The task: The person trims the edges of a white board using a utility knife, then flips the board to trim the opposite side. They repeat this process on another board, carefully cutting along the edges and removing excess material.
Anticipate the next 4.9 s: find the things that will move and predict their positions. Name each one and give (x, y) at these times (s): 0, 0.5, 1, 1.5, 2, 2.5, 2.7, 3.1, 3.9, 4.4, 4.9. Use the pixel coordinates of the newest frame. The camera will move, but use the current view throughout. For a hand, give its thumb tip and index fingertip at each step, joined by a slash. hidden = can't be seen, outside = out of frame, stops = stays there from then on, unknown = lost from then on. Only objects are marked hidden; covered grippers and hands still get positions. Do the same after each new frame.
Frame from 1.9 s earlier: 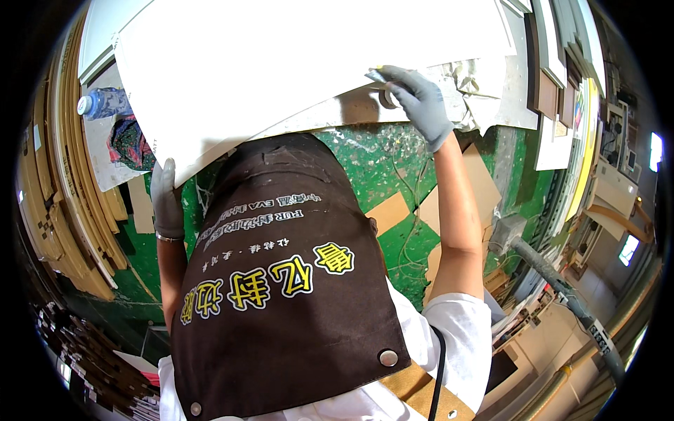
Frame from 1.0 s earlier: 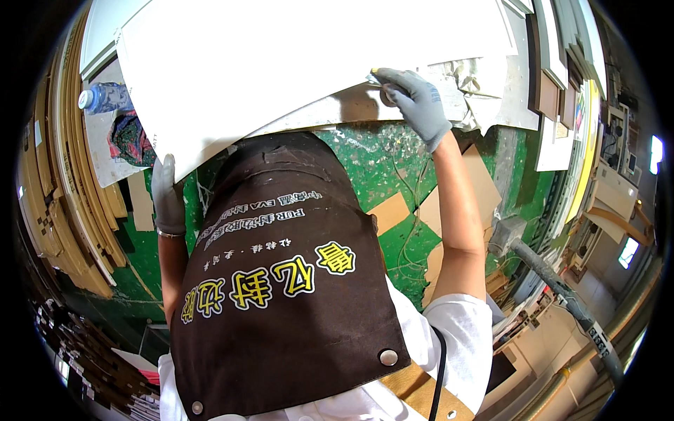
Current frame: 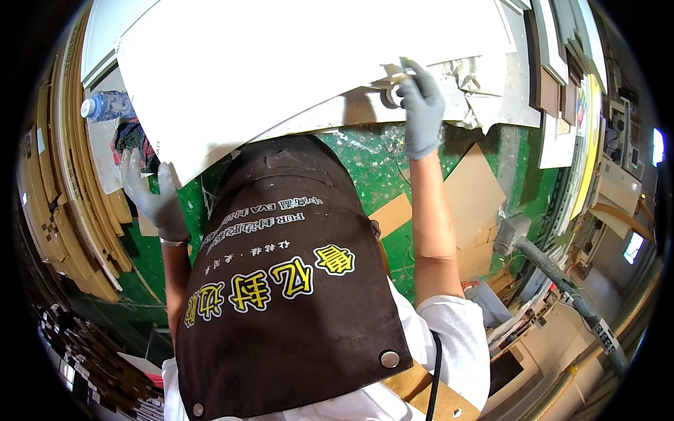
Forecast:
yellow utility knife: (405, 66) (404, 106) (395, 116) (390, 116) (390, 112) (398, 87) (407, 73) (393, 88) (384, 81) (384, 87) (380, 80)
left hand: (161, 161)/(142, 145) (364, 76)/(366, 67) (357, 80)/(358, 73) (357, 79)/(361, 71) (355, 78)/(364, 70) (343, 97)/(359, 80) (357, 88)/(378, 72) (353, 88)/(353, 70) (359, 72)/(354, 71) stops
right hand: (398, 81)/(398, 66) (403, 115)/(406, 104) (396, 126)/(398, 116) (390, 126)/(392, 115) (391, 121)/(393, 111) (399, 95)/(401, 85) (406, 84)/(408, 72) (394, 96)/(396, 83) (390, 95)/(389, 79) (391, 97)/(390, 82) (388, 93)/(386, 78)

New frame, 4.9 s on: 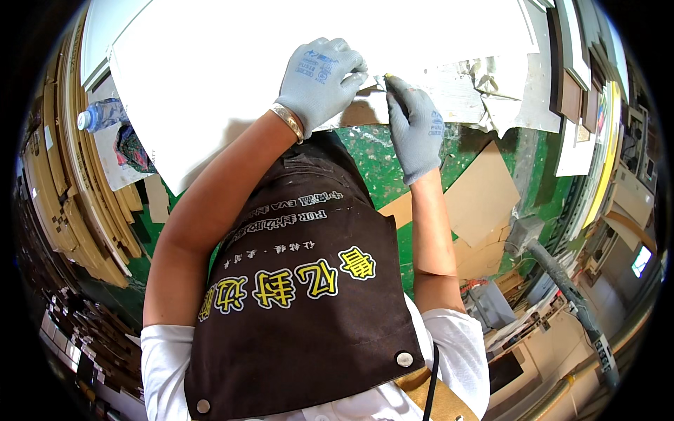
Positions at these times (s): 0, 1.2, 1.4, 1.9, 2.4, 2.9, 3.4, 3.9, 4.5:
yellow utility knife: (384, 82) (415, 102) (417, 104) (417, 107) (415, 106) (416, 107) stops
left hand: (361, 73)/(356, 69) (371, 66)/(361, 62) (372, 66)/(361, 63) (372, 62)/(361, 62) (374, 62)/(362, 61) (373, 61)/(364, 60) (374, 62)/(363, 56) (373, 60)/(364, 56) (368, 65)/(359, 62)
right hand: (394, 97)/(392, 80) (416, 115)/(419, 100) (417, 117)/(420, 102) (417, 122)/(420, 106) (415, 122)/(418, 105) (416, 122)/(419, 105) (419, 123)/(421, 108) stops

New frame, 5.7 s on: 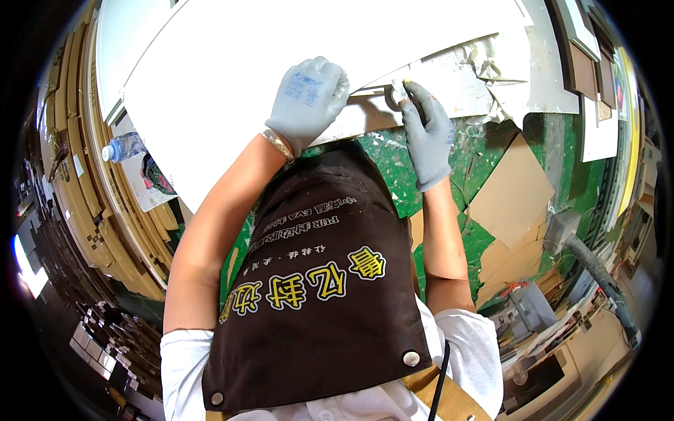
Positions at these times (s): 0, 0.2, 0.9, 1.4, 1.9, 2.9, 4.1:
yellow utility knife: (402, 91) (398, 92) (362, 89) (371, 120) (383, 83) (390, 87) (389, 82)
thin translucent edge strip: hidden hidden (338, 92) (339, 109) (262, 165) stops
left hand: (344, 84)/(338, 81) (332, 88)/(332, 85) (327, 101)/(324, 93) (325, 119)/(327, 112) (242, 187)/(245, 184) stops
right hand: (407, 103)/(407, 88) (401, 103)/(403, 87) (352, 99)/(366, 90) (361, 123)/(366, 118) (366, 83)/(384, 96) (376, 91)/(382, 94) (373, 83)/(392, 95)

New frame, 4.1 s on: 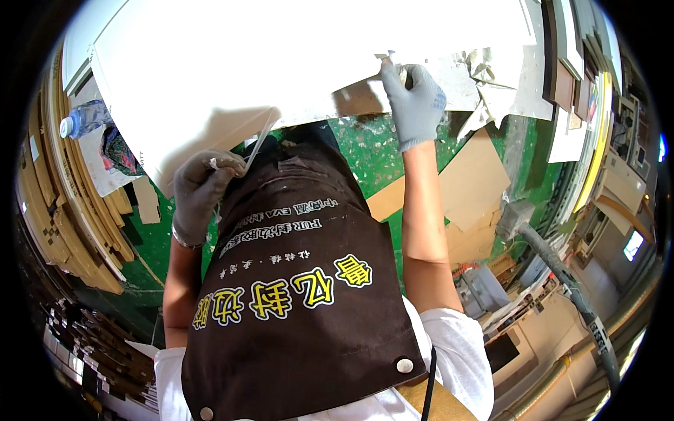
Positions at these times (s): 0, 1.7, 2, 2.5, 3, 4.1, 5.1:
yellow utility knife: (399, 68) (404, 64) (417, 65) (417, 61) (424, 77) (208, 257) (202, 192)
thin translucent edge strip: (258, 144) (258, 146) (258, 146) (260, 143) (254, 153) (178, 237) (180, 163)
left hand: (228, 167)/(232, 165) (231, 168)/(235, 168) (231, 168)/(235, 167) (231, 168)/(235, 168) (221, 179)/(222, 179) (176, 251)/(182, 234) (175, 156)/(182, 159)
right hand: (385, 66)/(398, 81) (390, 65)/(397, 81) (395, 64)/(402, 78) (403, 61)/(410, 76) (414, 77)/(415, 77) (204, 253)/(208, 253) (207, 209)/(208, 190)

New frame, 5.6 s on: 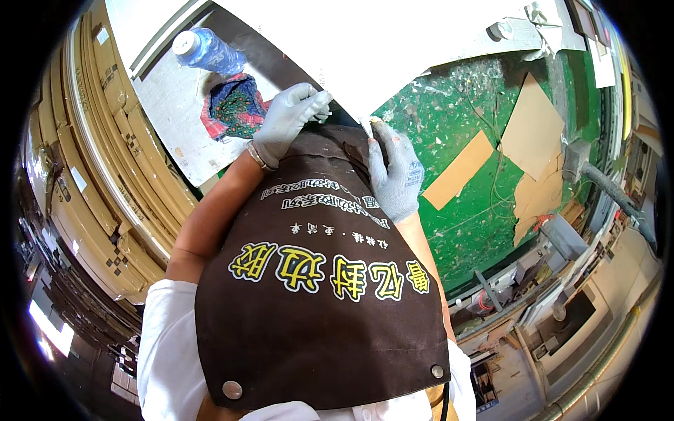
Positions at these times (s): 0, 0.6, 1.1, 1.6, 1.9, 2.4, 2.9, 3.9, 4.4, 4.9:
large white panel board: (384, 32) (384, 32) (384, 32) (384, 32) (384, 32) (384, 32) (384, 32) (384, 32) (384, 32) (377, 12)
yellow utility knife: (370, 128) (370, 129) (372, 130) (405, 123) (407, 119) (403, 118) (402, 115) (269, 30) (405, 139) (480, 204)
thin translucent edge strip: (327, 106) (329, 107) (308, 91) (312, 107) (157, 57) outside outside (202, 18) (191, 8) (206, 4)
left hand: (327, 94)/(327, 108) (331, 94)/(330, 109) (303, 80)/(309, 84) (320, 115)/(322, 125) (165, 56)/(171, 53) outside outside outside outside outside
right hand: (374, 141)/(377, 120) (374, 142)/(378, 123) (374, 140)/(381, 123) (389, 132)/(404, 118) (402, 125)/(402, 119) (401, 118)/(402, 113) (399, 118)/(399, 113) (272, 44)/(275, 28) (411, 128)/(401, 129) (493, 191)/(486, 190)

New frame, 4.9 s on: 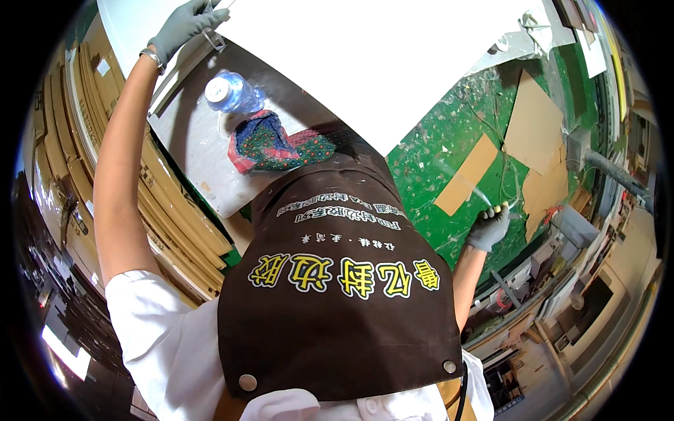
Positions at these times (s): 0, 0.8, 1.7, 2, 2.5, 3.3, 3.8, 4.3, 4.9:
large white panel board: (384, 42) outside outside outside outside (458, 43) stops
yellow utility knife: (492, 212) hidden hidden hidden (533, 189) (448, 177) (405, 170) (424, 132) (413, 123)
thin translucent edge strip: (214, 39) (244, 72) (314, 96) outside (367, 30) (460, 163) (406, 158) (347, 123) (365, 125)
left hand: (218, 14)/(214, 10) (271, 41)/(251, 39) outside outside outside (446, 188)/(448, 172) (365, 163)/(373, 152) (322, 111)/(332, 103) (349, 112)/(346, 112)
right hand: (502, 198)/(496, 198) (445, 131)/(442, 115) (508, 82)/(500, 79) (544, 116)/(536, 117) (545, 178)/(539, 175) (452, 185)/(433, 178) (429, 178)/(419, 162) (432, 143)/(434, 125) (421, 132)/(422, 118)

